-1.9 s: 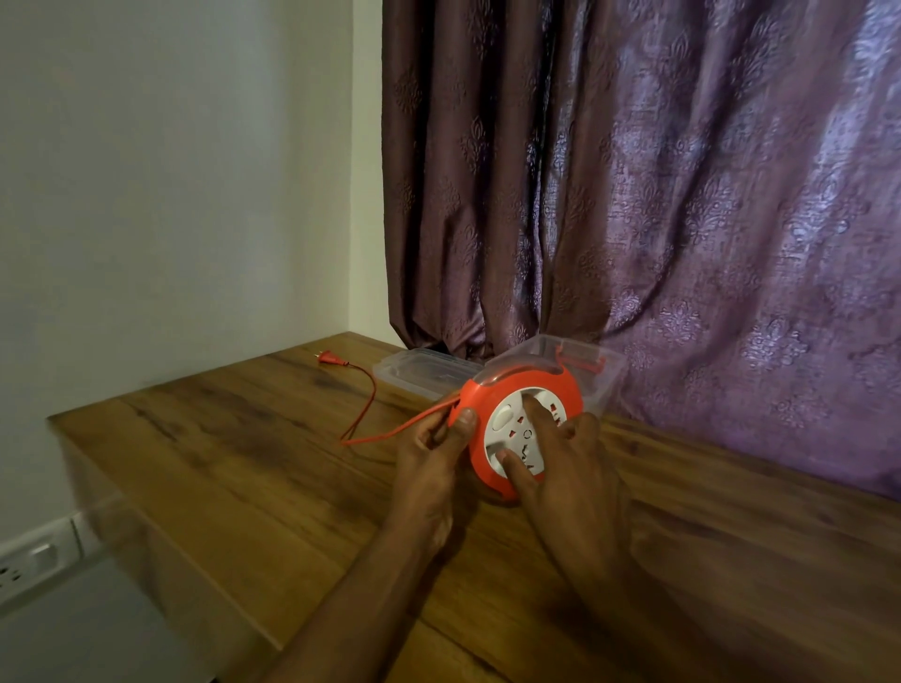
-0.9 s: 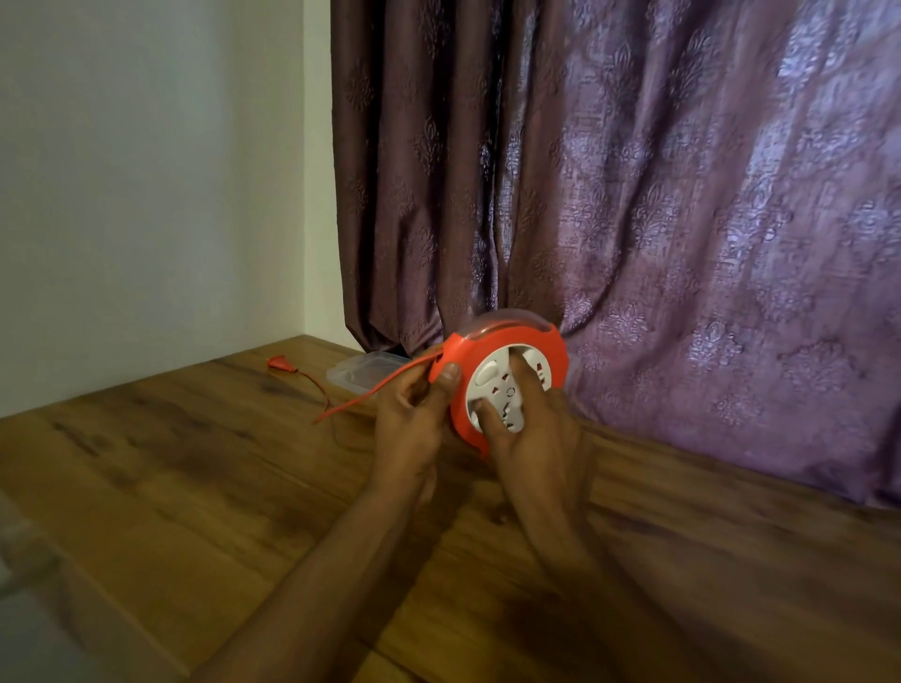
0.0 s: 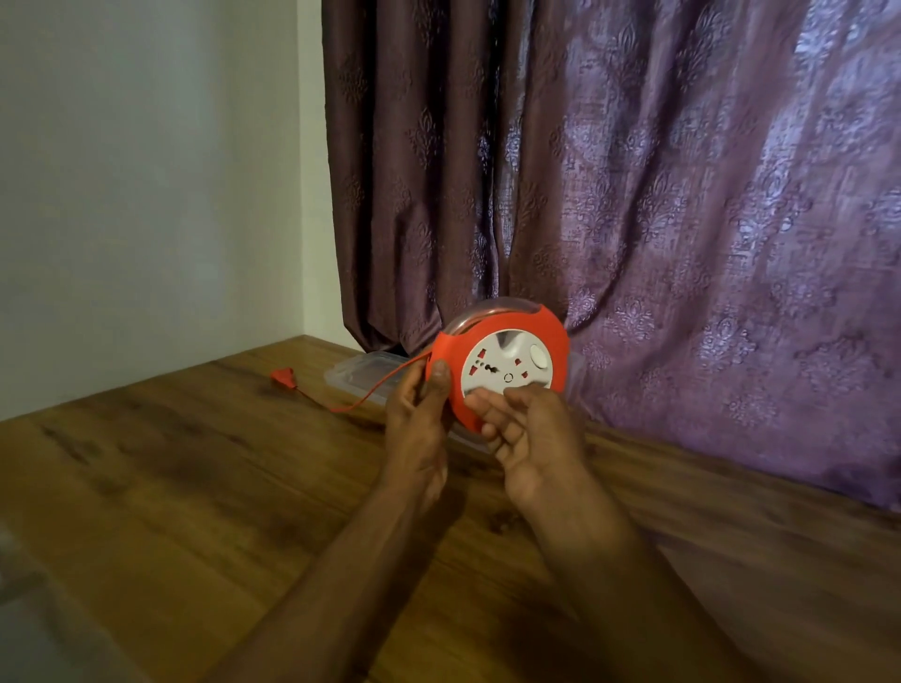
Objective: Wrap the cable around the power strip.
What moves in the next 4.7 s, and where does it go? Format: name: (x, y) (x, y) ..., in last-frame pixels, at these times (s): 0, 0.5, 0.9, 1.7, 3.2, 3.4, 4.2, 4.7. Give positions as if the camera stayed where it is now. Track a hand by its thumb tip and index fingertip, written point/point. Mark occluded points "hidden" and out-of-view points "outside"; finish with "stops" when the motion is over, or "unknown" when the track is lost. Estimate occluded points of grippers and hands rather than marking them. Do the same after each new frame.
left hand: (447, 360)/(458, 354) (436, 356)/(447, 349) (428, 353)/(432, 340) (443, 360)/(438, 343) (457, 358)/(468, 342) (463, 364)/(472, 348) (444, 358)/(449, 340) (456, 365)/(464, 348)
right hand: (503, 397)/(496, 381) (496, 371)/(483, 372) (479, 367)/(502, 317) (489, 366)/(521, 338) (486, 365)/(531, 317) (483, 372)/(534, 328) (523, 347)/(531, 360) (485, 372)/(527, 321)

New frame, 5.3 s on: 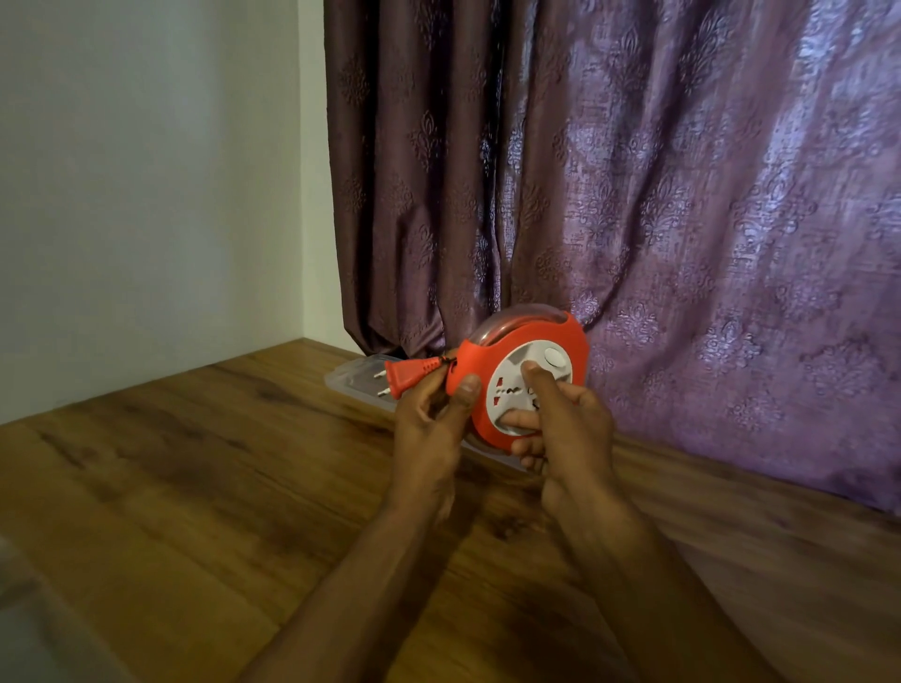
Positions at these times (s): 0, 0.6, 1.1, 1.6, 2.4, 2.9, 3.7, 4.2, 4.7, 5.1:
round orange and white power strip reel with cable: (524, 382) (523, 396) (525, 404) (521, 393) (517, 374) (519, 380) (509, 390) (522, 377) stops
left hand: (476, 375)/(486, 361) (492, 384)/(494, 362) (494, 396)/(492, 366) (483, 385)/(488, 365) (473, 376)/(425, 328) (430, 353)/(453, 343) (422, 356)/(454, 362) (472, 372)/(466, 358) (440, 349)/(461, 340) (434, 360)/(456, 358)
right hand: (527, 359)/(534, 381) (522, 372)/(513, 398) (523, 382)/(507, 409) (527, 369)/(502, 401) (490, 397)/(516, 338) (498, 402)/(519, 343) (485, 413)/(511, 354) (500, 401)/(522, 341) stops

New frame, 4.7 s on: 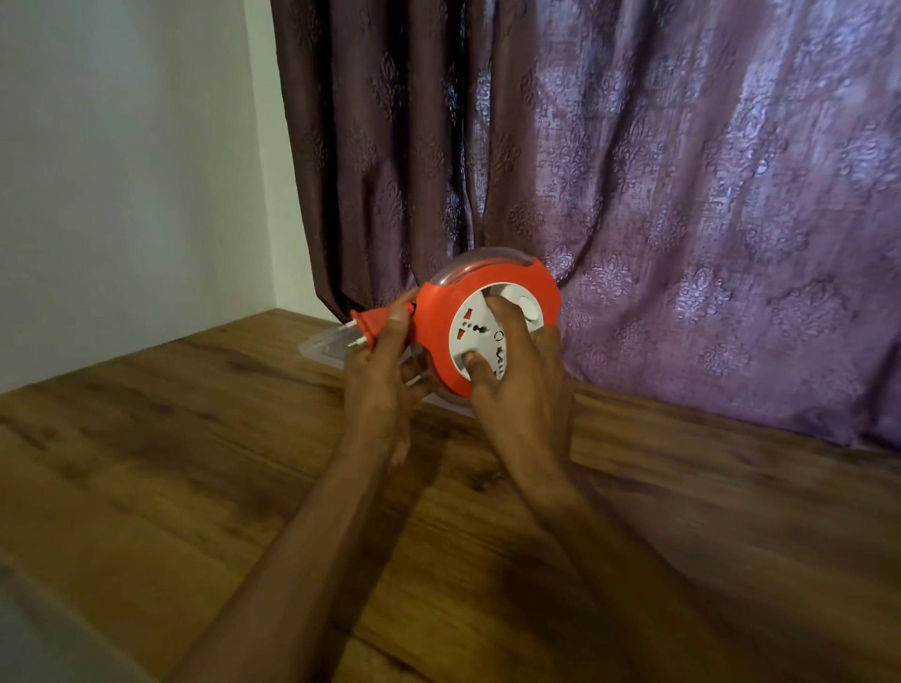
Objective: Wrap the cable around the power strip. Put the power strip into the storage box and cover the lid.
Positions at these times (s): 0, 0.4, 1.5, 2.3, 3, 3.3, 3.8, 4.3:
round orange and white power strip reel with cable: (490, 325) (492, 326) (504, 322) (505, 344) (482, 355) (447, 338) (456, 333) (460, 331)
left hand: (405, 305)/(427, 295) (401, 318)/(424, 315) (418, 319)/(419, 325) (473, 350)/(477, 316) (454, 338)/(429, 319) (402, 317)/(385, 305) (419, 314)/(397, 292) (425, 317)/(414, 300)
right hand: (466, 353)/(490, 293) (472, 357)/(491, 296) (480, 342)/(515, 287) (531, 291)/(524, 292) (470, 334)/(451, 308) (464, 346)/(466, 304) (436, 361)/(453, 288) (437, 356)/(461, 287)

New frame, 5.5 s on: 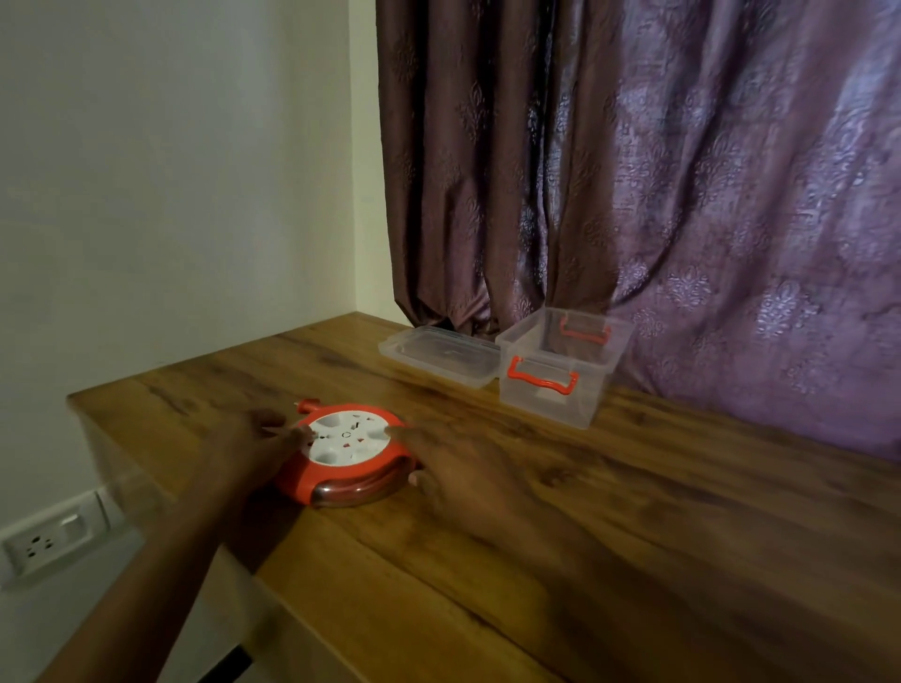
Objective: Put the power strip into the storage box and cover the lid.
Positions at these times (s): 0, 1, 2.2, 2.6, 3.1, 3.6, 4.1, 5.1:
round orange and white power strip reel with cable: (349, 446) (354, 448) (332, 449) (358, 305) (581, 474) (564, 476) (557, 479) (551, 463)
clear plastic storage box with orange handles: (562, 366) (579, 475) (560, 498) stops
left hand: (310, 428)/(286, 422) (323, 440)/(299, 418) (322, 427)/(297, 436) (321, 281)/(284, 259) (564, 419)/(533, 380) (546, 413)/(525, 388) (545, 452)/(547, 392) (466, 385)/(460, 367)
right hand: (411, 469)/(389, 418) (534, 524)/(504, 458) (350, 422)/(410, 407) (413, 283)/(470, 257) (564, 337)/(559, 346) (541, 376)/(527, 376) (580, 367)/(561, 348) (590, 357)/(569, 335)

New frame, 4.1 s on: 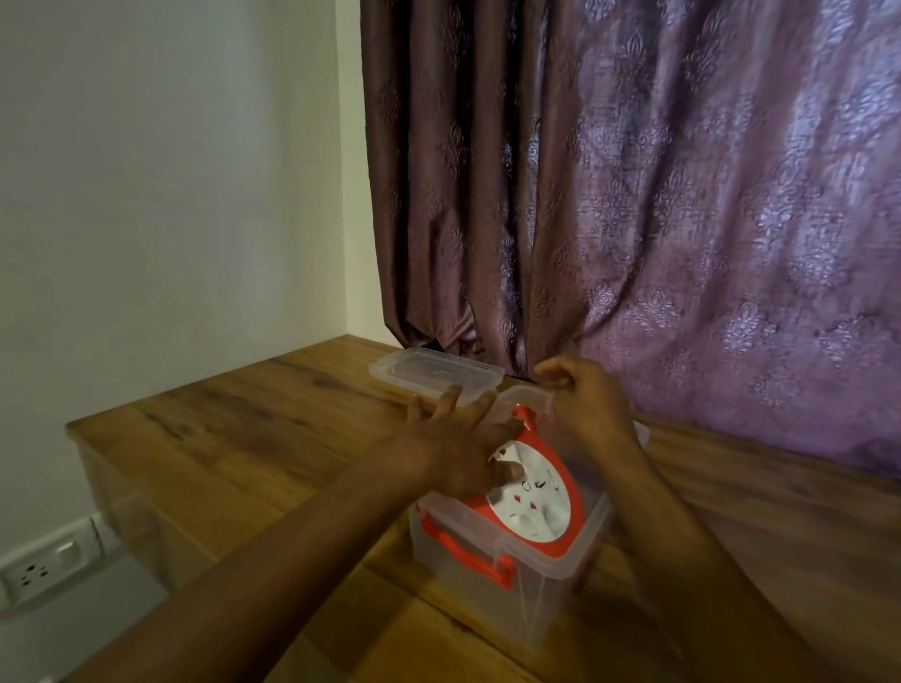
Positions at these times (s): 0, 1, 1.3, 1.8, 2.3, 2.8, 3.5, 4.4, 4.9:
round orange and white power strip reel with cable: (525, 494) (514, 476) stops
clear plastic lid: (436, 376) (438, 376) (426, 311) (471, 362) (509, 463) (511, 466) (510, 467) (501, 443) (499, 442)
left hand: (521, 470)/(523, 412) (451, 407)/(445, 390) (393, 199)/(400, 213) (470, 204)/(472, 213) (528, 364)/(508, 369) (537, 376)/(513, 378) (539, 552)/(530, 485) (489, 537)/(502, 470) (521, 481)/(492, 465)
right hand: (551, 389)/(534, 371) (561, 378)/(541, 359) (556, 337)/(568, 315) (605, 263)/(603, 257) (604, 397)/(614, 395) (620, 411)/(617, 398) (609, 410)/(587, 388) (561, 393)/(562, 382) (538, 377)/(558, 376)

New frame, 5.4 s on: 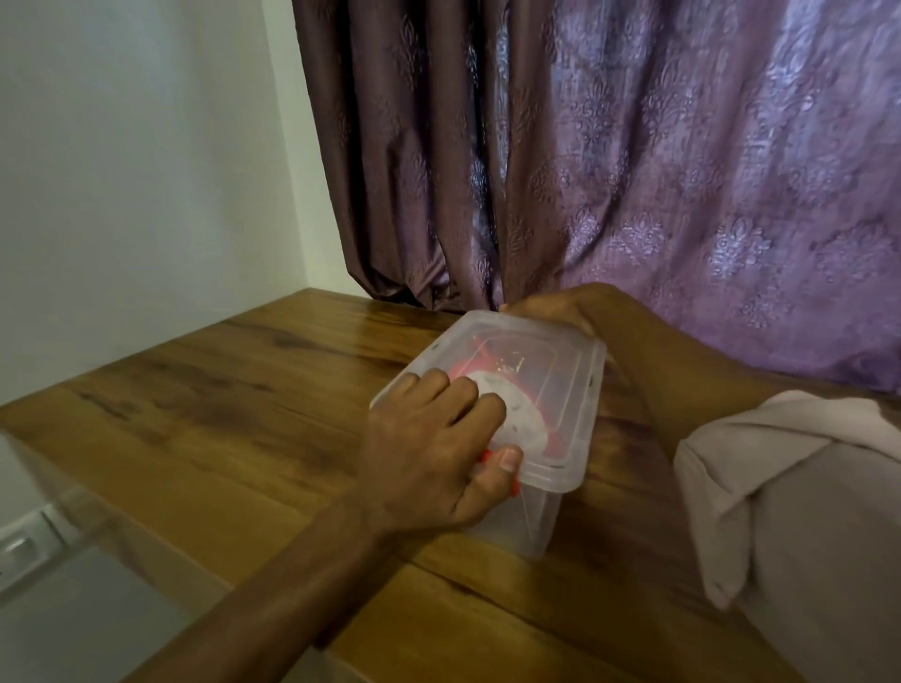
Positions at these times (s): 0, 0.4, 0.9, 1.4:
round orange and white power strip reel with cable: (493, 414) (493, 414) (476, 356) (429, 313)
clear plastic storage box with orange handles: (490, 439) (485, 436) (487, 371) (436, 326)
clear plastic lid: (494, 394) (488, 393) (485, 328) (441, 293)
left hand: (510, 425)/(479, 423) (499, 418)/(468, 411) (398, 302)/(407, 300) (403, 261)/(389, 263)
right hand: (496, 327)/(512, 355) (504, 309)/(543, 322) (574, 323)/(582, 319) (503, 287)/(512, 287)

